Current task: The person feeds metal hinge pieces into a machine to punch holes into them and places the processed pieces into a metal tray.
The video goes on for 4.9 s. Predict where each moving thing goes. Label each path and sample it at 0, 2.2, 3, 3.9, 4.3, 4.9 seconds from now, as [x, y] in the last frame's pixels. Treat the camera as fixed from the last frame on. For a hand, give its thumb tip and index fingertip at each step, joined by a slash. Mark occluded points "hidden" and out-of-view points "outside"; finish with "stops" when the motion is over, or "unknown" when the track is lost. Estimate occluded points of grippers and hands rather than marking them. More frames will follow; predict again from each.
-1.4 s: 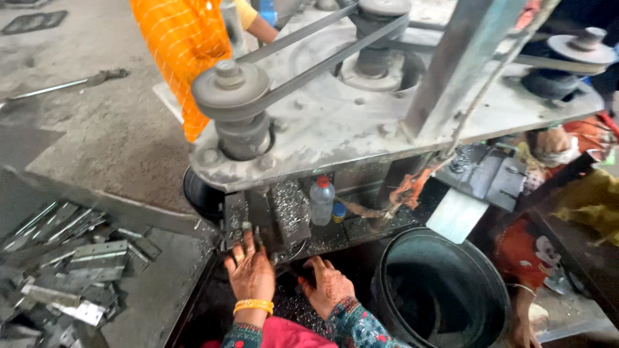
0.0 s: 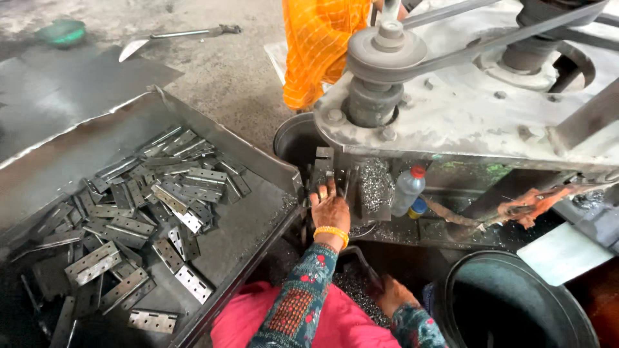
bent metal machine lever: [368, 271] hidden [370, 256] [370, 267] [372, 267] [370, 258]
perforated steel hinge: [189, 242] [240, 228] [350, 184] [350, 179] stops
left hand: [342, 205]/[338, 201] [241, 241]/[234, 225] [353, 229]/[349, 211] [346, 213]/[339, 202] [346, 207]/[340, 199] [347, 204]/[339, 192]

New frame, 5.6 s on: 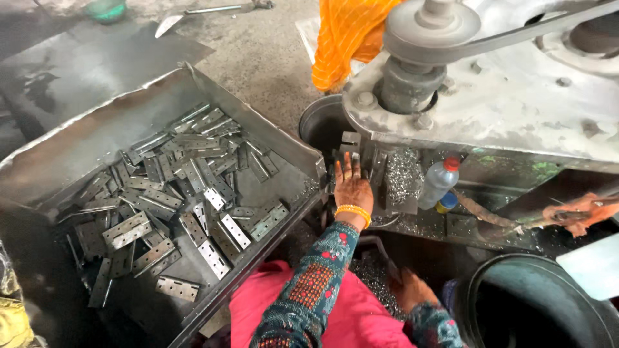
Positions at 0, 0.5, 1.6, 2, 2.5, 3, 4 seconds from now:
bent metal machine lever: [387, 259] [385, 268] [391, 246] [386, 251] [391, 256] [388, 253] [390, 269]
perforated steel hinge: [370, 164] [367, 167] [372, 189] [366, 183] [369, 180] [372, 168] [373, 161]
left hand: [364, 182]/[360, 172] [363, 181]/[357, 166] [366, 205]/[362, 195] [364, 201]/[360, 194] [367, 201]/[362, 194] [364, 191]/[362, 183] [368, 182]/[362, 173]
right hand: [388, 282]/[400, 278] [387, 281]/[399, 272] [397, 255]/[413, 236] [392, 263]/[408, 247] [394, 278]/[401, 270] [391, 272]/[405, 270] [390, 287]/[399, 281]

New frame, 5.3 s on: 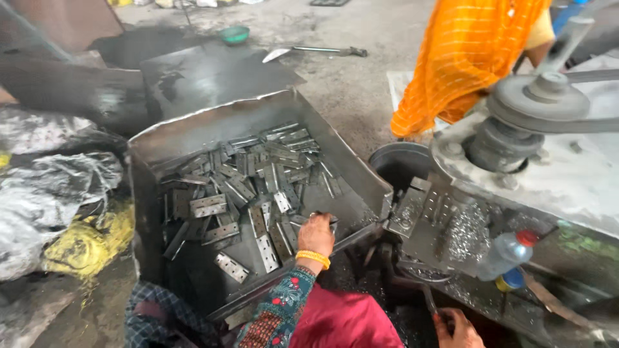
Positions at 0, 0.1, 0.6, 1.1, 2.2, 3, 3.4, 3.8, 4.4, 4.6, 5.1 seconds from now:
bent metal machine lever: [430, 302] [427, 300] [428, 307] [428, 313] [422, 326] [442, 314] stops
perforated steel hinge: [329, 222] [358, 221] [427, 213] [427, 204] [423, 206] [439, 229] [435, 238] [473, 278] [461, 279] [469, 282] [432, 245]
left hand: [331, 229]/[333, 217] [353, 226]/[355, 216] [419, 249]/[416, 230] [418, 240]/[416, 227] [421, 220]/[416, 209] [439, 245]/[439, 238] [424, 255]/[433, 244] [446, 280]/[441, 268] [453, 287]/[458, 286] [457, 293]/[461, 291] [432, 248]/[424, 244]
right hand: [435, 310]/[444, 305] [431, 314]/[441, 305] [425, 325]/[444, 314] [426, 330]/[438, 334] [417, 344]/outside [459, 304]/[488, 291] [461, 302]/[482, 291] [462, 304]/[486, 290] [460, 311]/[476, 282] [464, 312]/[480, 285] [458, 311]/[474, 299]

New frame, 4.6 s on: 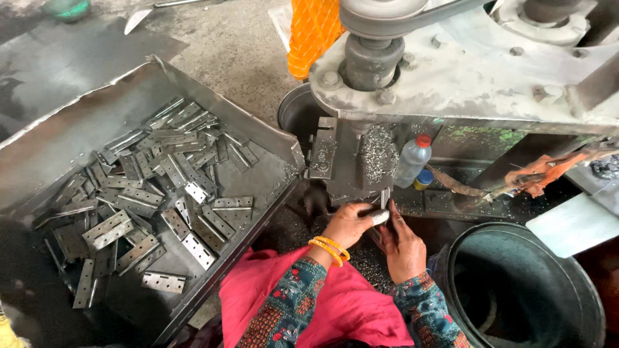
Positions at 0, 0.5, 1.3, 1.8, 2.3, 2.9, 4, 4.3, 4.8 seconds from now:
bent metal machine lever: [376, 239] [371, 238] [370, 245] [366, 242] [367, 239] [368, 233] [364, 243] [375, 236] [369, 233]
perforated steel hinge: [383, 203] [350, 181] [342, 163] [338, 152] [341, 151] [341, 147] [330, 152] hidden hidden
perforated steel hinge: [233, 205] [233, 205] [233, 205] [233, 205] [233, 205] [233, 205] [233, 205] [233, 195] [245, 196]
left hand: [376, 216]/[380, 212] [350, 183]/[343, 183] [338, 179]/[335, 171] [335, 173]/[332, 169] [337, 170]/[335, 164] [338, 171]/[339, 162] [322, 178]/[321, 169] [242, 200]/[243, 189] [244, 204]/[240, 191]
right hand: [385, 230]/[391, 202] [382, 230]/[394, 215] [366, 259]/[381, 260] [364, 257]/[379, 254] [366, 253]/[380, 251] [364, 248]/[379, 245] [370, 255]/[378, 246] [381, 228]/[388, 220] [373, 223]/[376, 215]

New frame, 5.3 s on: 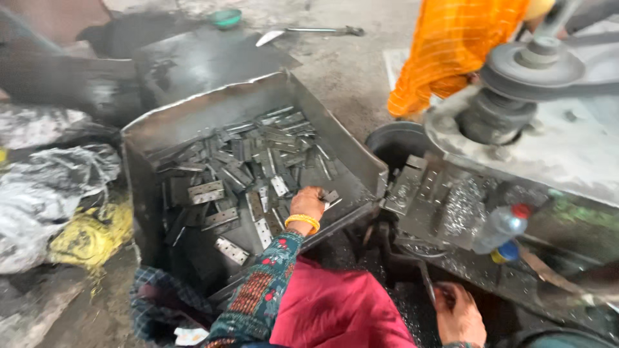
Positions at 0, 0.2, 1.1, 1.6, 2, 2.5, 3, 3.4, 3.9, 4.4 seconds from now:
bent metal machine lever: [427, 285] [427, 282] [432, 296] [430, 293] [429, 285] [428, 298] [426, 301] [426, 306] [446, 289] [438, 286]
perforated steel hinge: [331, 200] [405, 224] [434, 196] [431, 184] [431, 187] [435, 184] [429, 189] [429, 190] [437, 235] [429, 221]
left hand: [323, 204]/[326, 196] [397, 215]/[396, 200] [423, 228]/[414, 220] [419, 219]/[412, 209] [416, 224]/[410, 214] [421, 216]/[417, 205] [422, 209]/[415, 201] [427, 203]/[420, 192] [418, 251]/[421, 239] [425, 231]/[423, 224]
right hand: [440, 293]/[444, 287] [440, 295]/[446, 287] [428, 309]/[443, 306] [426, 307]/[441, 311] [429, 304]/[444, 306] [426, 311]/[439, 310] [422, 312]/[437, 317] [421, 322]/[437, 324] [461, 277]/[481, 269] [447, 283]/[470, 280]

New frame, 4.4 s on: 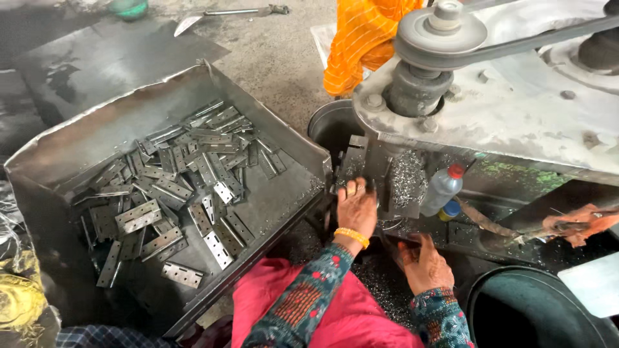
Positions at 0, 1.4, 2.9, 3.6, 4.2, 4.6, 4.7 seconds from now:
bent metal machine lever: [392, 251] [386, 252] [321, 243] [321, 243] [381, 251] [374, 251] [375, 247]
perforated steel hinge: [373, 191] [370, 177] hidden hidden hidden hidden hidden
perforated steel hinge: [271, 162] [271, 162] [271, 162] [259, 193] [295, 193] [370, 172] [370, 170]
left hand: [373, 201]/[370, 194] [366, 194]/[363, 186] [302, 181]/[293, 174] [284, 200]/[269, 191] [296, 196]/[285, 179] [365, 214]/[361, 200] [364, 216]/[359, 200]
right hand: [400, 245]/[419, 236] [392, 270]/[404, 269] [412, 233]/[430, 219] [401, 193]/[414, 183] [406, 242]/[419, 231] [397, 249]/[412, 240] [395, 254]/[404, 248]

